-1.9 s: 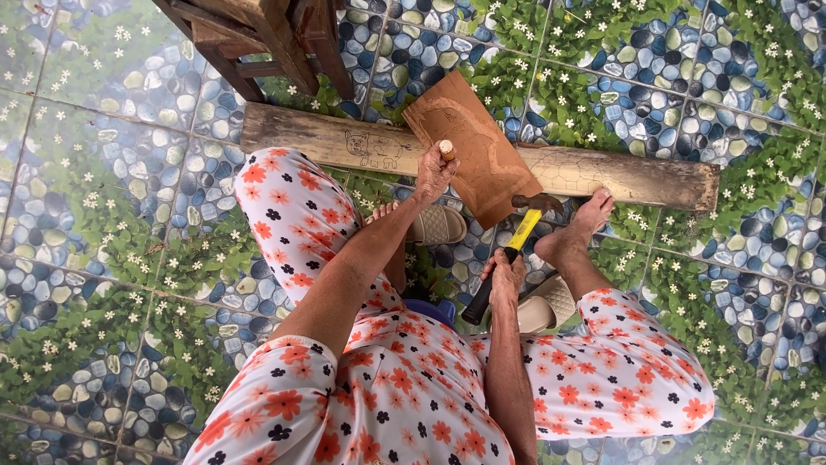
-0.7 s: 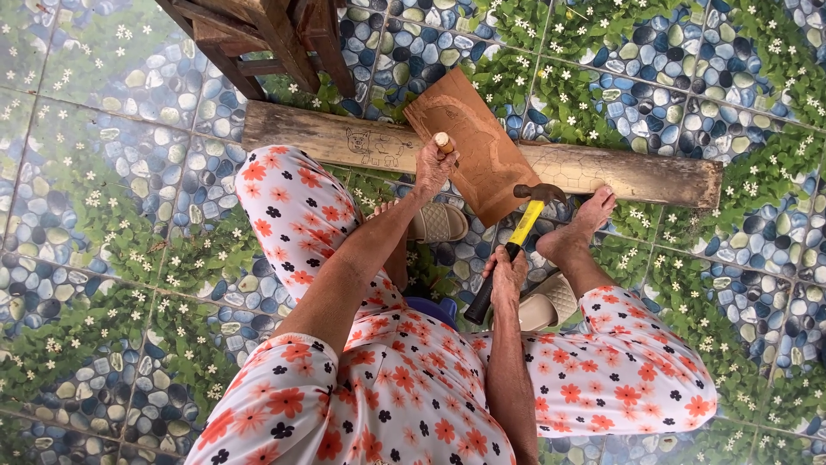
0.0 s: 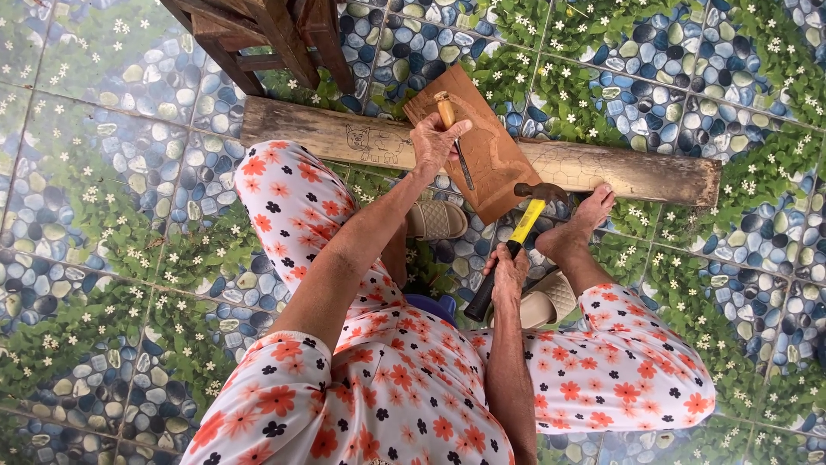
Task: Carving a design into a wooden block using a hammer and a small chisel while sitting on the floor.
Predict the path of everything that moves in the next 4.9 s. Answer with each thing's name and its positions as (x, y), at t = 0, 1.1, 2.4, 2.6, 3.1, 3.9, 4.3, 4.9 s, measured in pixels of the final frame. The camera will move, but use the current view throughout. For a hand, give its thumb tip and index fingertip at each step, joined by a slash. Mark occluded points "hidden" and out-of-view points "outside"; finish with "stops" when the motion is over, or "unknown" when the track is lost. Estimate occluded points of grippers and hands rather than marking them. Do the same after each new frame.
left hand: (472, 122)/(456, 130) (445, 112)/(440, 105) (456, 151)/(456, 131) (456, 157)/(461, 136) (452, 158)/(458, 144) stops

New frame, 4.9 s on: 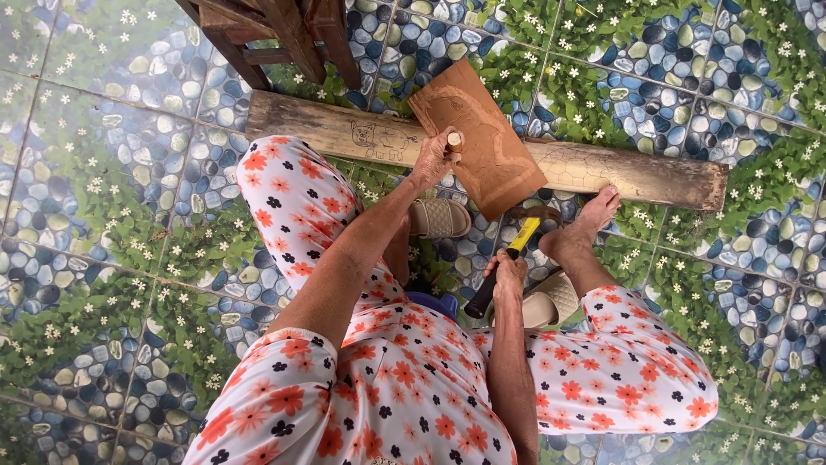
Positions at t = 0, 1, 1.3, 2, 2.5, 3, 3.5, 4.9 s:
small wooden-handled chisel: (454, 147) (448, 141) (450, 141) (458, 142) (463, 146) (463, 145) (466, 147) (471, 151)
claw hammer with yellow and black handle: (512, 251) (516, 246) (517, 246) (530, 232) (489, 198) (491, 198) (492, 200) (502, 201)
left hand: (460, 156)/(463, 143) (456, 150)/(458, 138) (455, 149)/(456, 137) (462, 153)/(465, 141) (469, 159)/(470, 145) (469, 160)/(472, 140) (477, 164)/(477, 142) (468, 161)/(466, 134)
right hand: (500, 249)/(496, 257) (503, 245)/(502, 252) (505, 245)/(502, 255) (513, 239)/(510, 244) (482, 225)/(498, 218) (483, 225)/(507, 213) (484, 227)/(507, 215) (491, 229)/(512, 220)

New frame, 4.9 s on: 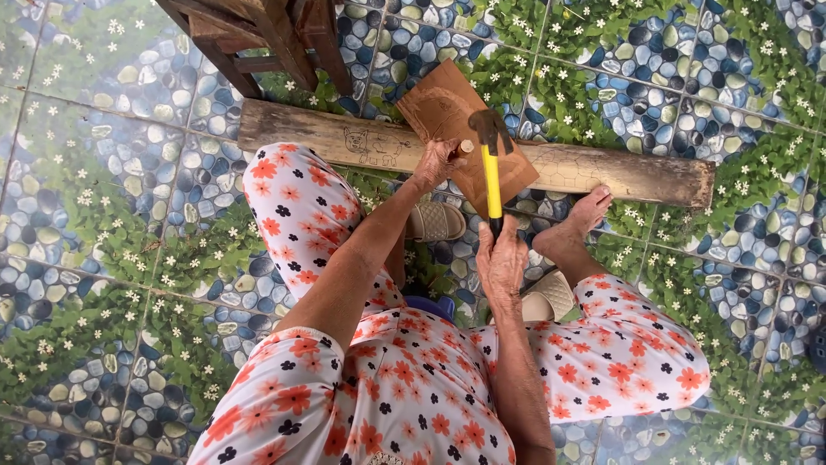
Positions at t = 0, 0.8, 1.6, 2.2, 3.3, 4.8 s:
claw hammer with yellow and black handle: (494, 199) (494, 202) (511, 195) (509, 197) (511, 190) (490, 205)
left hand: (460, 160)/(457, 133) (472, 167)/(462, 158) stops

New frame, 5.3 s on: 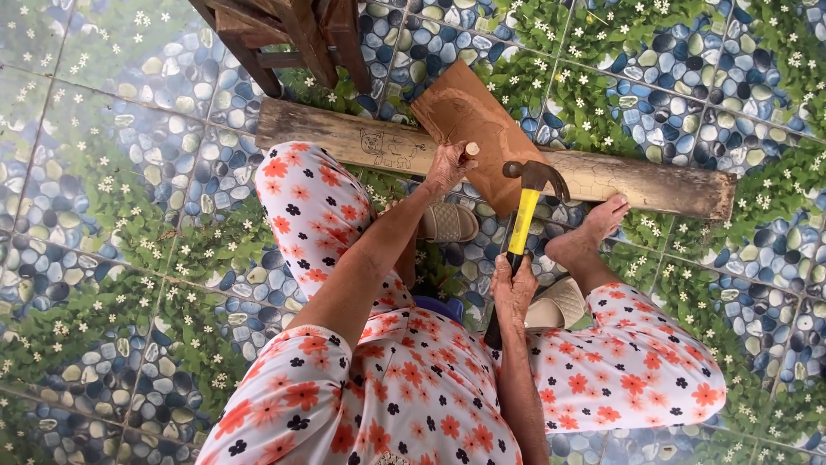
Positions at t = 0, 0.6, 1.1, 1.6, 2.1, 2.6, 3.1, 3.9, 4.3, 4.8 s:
small wooden-handled chisel: (469, 154) (463, 146) (461, 139) (461, 139) (463, 142) (463, 143) (469, 148) (476, 154) stops
claw hammer with yellow and black handle: (518, 243) (505, 262) (512, 258) (509, 258) (507, 259) (506, 259) (520, 243) (521, 198) stops
left hand: (478, 163)/(474, 156) (476, 154)/(470, 146) (474, 146)/(470, 137) (475, 149)/(473, 140) (474, 151)/(472, 141) (477, 152)/(474, 142) (476, 161)/(471, 146) (482, 167)/(482, 150) stops
right hand: (499, 253)/(497, 263) (487, 267)/(488, 275) (492, 263)/(493, 272) (487, 264)/(490, 273) (485, 266)/(489, 274) (485, 265)/(489, 272) (501, 253)/(498, 261) (508, 226)/(528, 220) (512, 229)/(531, 225) (507, 225)/(520, 231)

